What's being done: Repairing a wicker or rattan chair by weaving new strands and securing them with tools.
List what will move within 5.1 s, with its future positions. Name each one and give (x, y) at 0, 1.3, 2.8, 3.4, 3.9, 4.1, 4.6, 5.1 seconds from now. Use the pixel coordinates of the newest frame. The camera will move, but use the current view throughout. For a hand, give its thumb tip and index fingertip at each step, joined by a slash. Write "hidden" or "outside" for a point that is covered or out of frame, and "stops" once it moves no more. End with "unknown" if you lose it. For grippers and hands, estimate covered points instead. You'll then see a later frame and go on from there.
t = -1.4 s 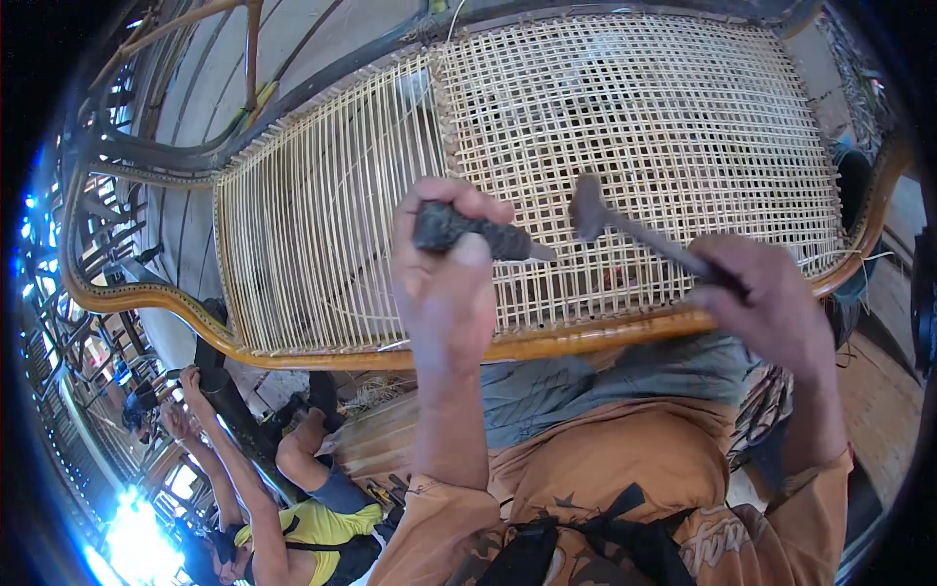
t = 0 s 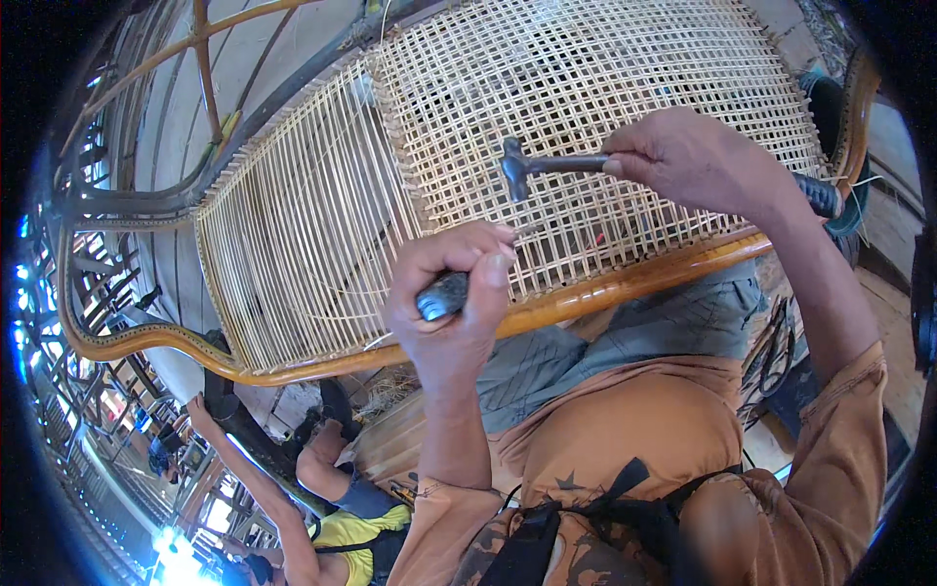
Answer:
small hammer with wrapped handle: (674, 167) (710, 164) (695, 176) (792, 181) (774, 295) (771, 297) (761, 268) (778, 281)
awl with black wrapped handle: (461, 283) (435, 306) (541, 291) (593, 226) (606, 188) (642, 185) (662, 188) (682, 182)
left hand: (496, 255)/(473, 258) (483, 288)/(454, 292) (568, 276)/(550, 286) (611, 233)/(573, 194) (555, 126)/(535, 100) (612, 115)/(618, 130) (658, 124)/(664, 167) (696, 125)/(684, 162)
right hand: (611, 164)/(624, 164) (649, 161)/(659, 162) (639, 183)/(647, 183) (794, 199)/(793, 177) (769, 309)/(763, 283) (758, 315)/(751, 287) (739, 293)/(731, 262) (755, 295)/(747, 266)

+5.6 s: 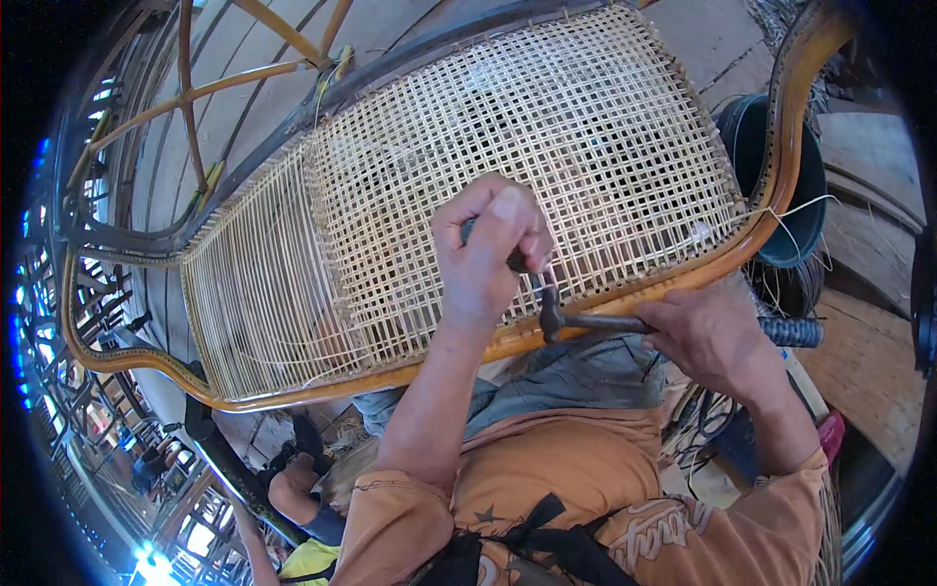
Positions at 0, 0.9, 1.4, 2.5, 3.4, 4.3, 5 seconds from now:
small hammer with wrapped handle: (681, 327) (637, 346) (637, 230) (623, 224) (615, 303) (620, 386) (607, 362)
awl with black wrapped handle: (505, 249) (443, 270) (431, 261) (457, 249) (421, 274) (430, 321) (446, 257)
left hand: (512, 190)/(528, 229) (438, 220)/(465, 247) (398, 208)/(427, 231) (458, 201)/(482, 232) (421, 231)/(445, 254) (429, 305)/(403, 291) (467, 247)/(437, 237)
right hand: (654, 339)/(654, 315) (608, 364)/(602, 337) (637, 238)/(640, 247) (610, 221)/(632, 243) (599, 330)/(577, 301) (608, 410)/(606, 344) (606, 340)/(587, 318)

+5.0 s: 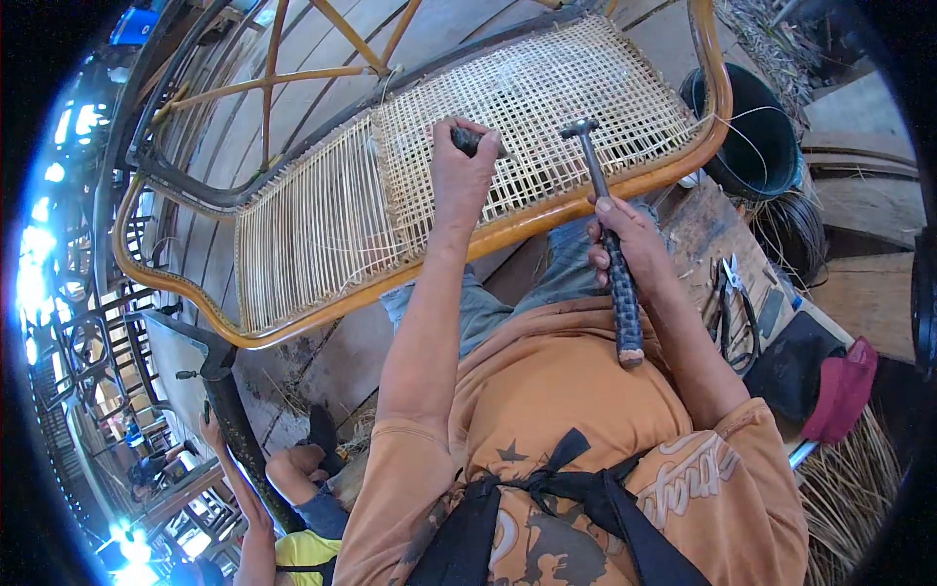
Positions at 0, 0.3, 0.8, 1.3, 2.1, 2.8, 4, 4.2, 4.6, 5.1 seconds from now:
small hammer with wrapped handle: (609, 234) (588, 242) (586, 245) (596, 256) (585, 216) (577, 226) (595, 230) (588, 233) (596, 235) (613, 208)
awl with black wrapped handle: (479, 145) (489, 141) (484, 146) (491, 153) (473, 132) (483, 130) (480, 142) (488, 142) (490, 148) (479, 125)
left hand: (493, 136)/(473, 132) (500, 132)/(483, 127) (501, 135)/(482, 129) (502, 144)/(486, 139) (483, 118)/(469, 118) (490, 120)/(475, 120) (490, 127)/(476, 127) (496, 129)/(481, 128) (497, 131)/(481, 133) (483, 112)/(470, 111)
right hand: (602, 202)/(588, 202) (587, 199)/(572, 207) (579, 208)/(564, 218) (585, 215)/(570, 224) (578, 180)/(562, 191) (571, 189)/(557, 202) (587, 195)/(571, 206) (583, 197)/(566, 207) (590, 201)/(574, 211) (609, 177)/(595, 187)

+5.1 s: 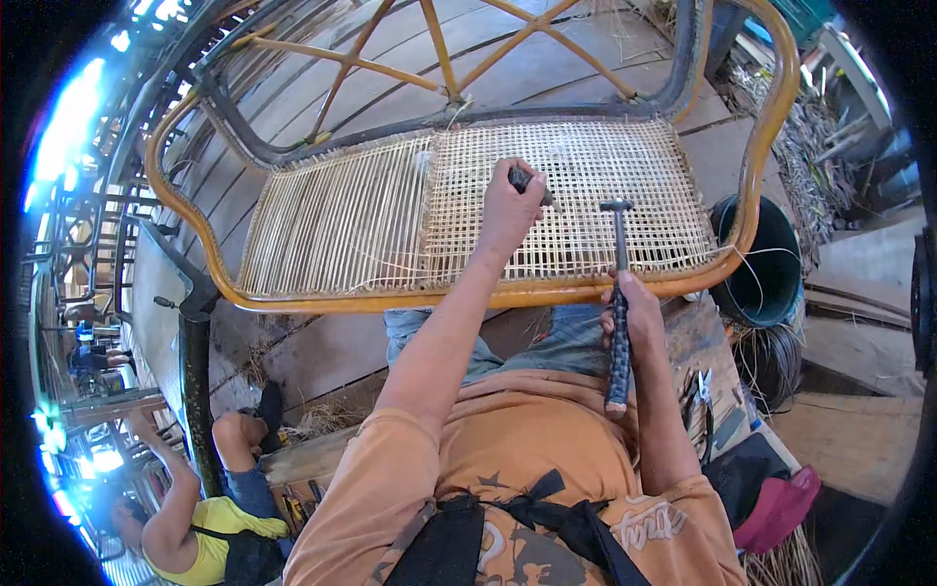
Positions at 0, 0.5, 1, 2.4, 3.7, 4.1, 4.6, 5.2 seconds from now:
small hammer with wrapped handle: (621, 300) (608, 295) (606, 285) (575, 361) (630, 319) (597, 330) (574, 298) (570, 300)
awl with black wrapped handle: (533, 189) (542, 190) (540, 183) (538, 218) (519, 180) (543, 180) (552, 183) (540, 160)
left hand: (541, 179)/(530, 174) (554, 181)/(542, 176) (551, 173)/(540, 169) (550, 208)/(540, 205) (535, 173)/(523, 171) (555, 171)/(544, 168) (564, 174)/(552, 170) (551, 153)/(540, 151)
right hand: (627, 273)/(610, 277) (615, 267)/(599, 271) (612, 252)/(600, 270) (579, 383)/(578, 344) (621, 340)/(626, 310) (591, 346)/(598, 313) (564, 314)/(574, 281) (564, 309)/(572, 279)

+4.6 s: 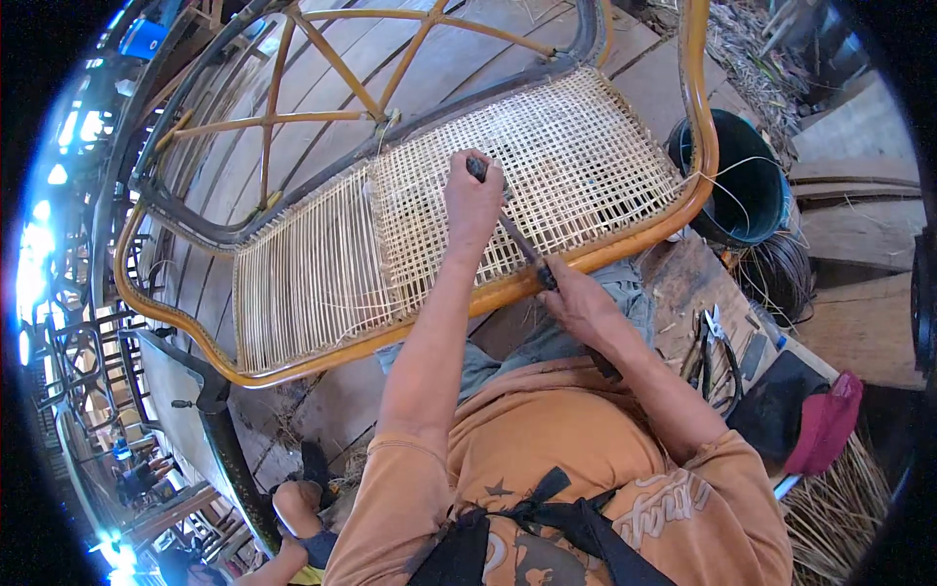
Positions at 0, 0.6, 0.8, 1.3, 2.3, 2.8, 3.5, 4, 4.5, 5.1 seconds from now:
small hammer with wrapped handle: (549, 283) (546, 286) (542, 278) (568, 272) (585, 327) (562, 305) (565, 323) (596, 309) (577, 286) (559, 300)
awl with black wrapped handle: (488, 176) (469, 157) (472, 160) (455, 156) (491, 184) (498, 184) (500, 200) (468, 186) (444, 218) (451, 209)
left hand: (496, 163)/(484, 162) (477, 146)/(466, 147) (481, 147)/(470, 148) (466, 143)/(455, 144) (499, 171)/(486, 171) (505, 171)/(493, 171) (512, 186)/(499, 186) (472, 172)/(460, 174) (451, 201)/(438, 201) (458, 195)/(446, 194)
right hand: (543, 302)/(544, 265) (543, 297)/(542, 263) (536, 291)/(540, 256) (562, 278)/(562, 259) (585, 345)/(578, 308) (560, 319)/(564, 289) (571, 339)/(570, 299) (596, 325)/(595, 291) (570, 270)/(561, 270) (556, 269)/(542, 281)

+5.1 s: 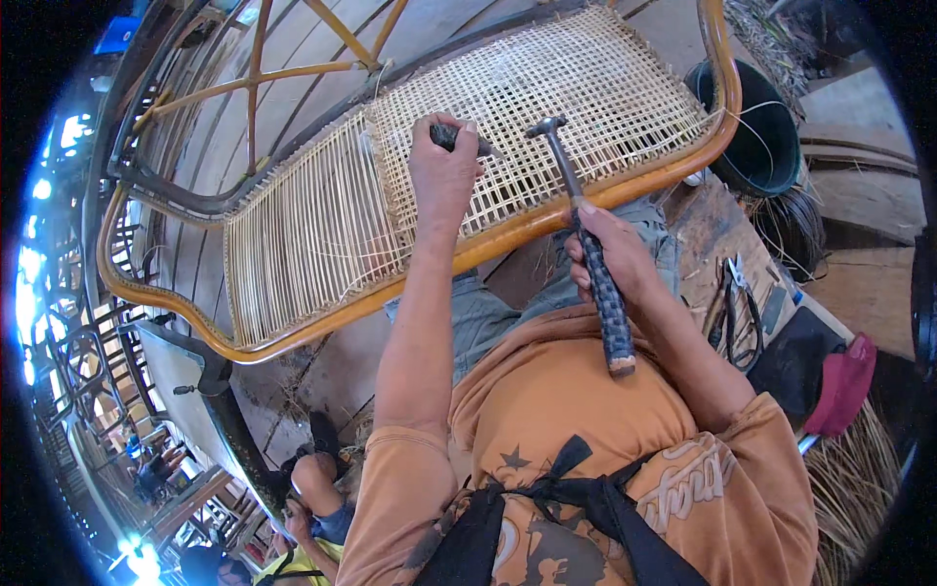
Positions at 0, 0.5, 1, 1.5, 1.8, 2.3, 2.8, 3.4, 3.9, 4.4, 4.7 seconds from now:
small hammer with wrapped handle: (589, 239) (571, 248) (586, 248) (590, 245) (583, 251) (597, 253) (607, 242) (611, 251) (606, 233) (596, 228) (595, 230)
awl with black wrapped handle: (464, 142) (468, 144) (457, 149) (461, 153) (462, 148) (464, 156) (469, 147) (469, 166) (461, 157) (478, 131) (469, 135)
left hand: (471, 126)/(457, 126) (472, 128)/(456, 130) (466, 129)/(447, 131) (470, 136)/(457, 138) (471, 131)/(459, 133) (472, 140)/(458, 140) (477, 127)/(462, 131) (476, 146)/(460, 148) (473, 137)/(459, 140) (490, 117)/(476, 117) (478, 117)/(466, 119)
right hand: (585, 204)/(568, 218) (567, 212)/(558, 235) (579, 214)/(575, 235) (585, 209)/(573, 227) (573, 220)/(559, 237) (588, 222)/(572, 237) (602, 208)/(584, 223) (606, 223)/(588, 234) (603, 206)/(588, 218) (588, 199)/(577, 219) (587, 204)/(583, 225)

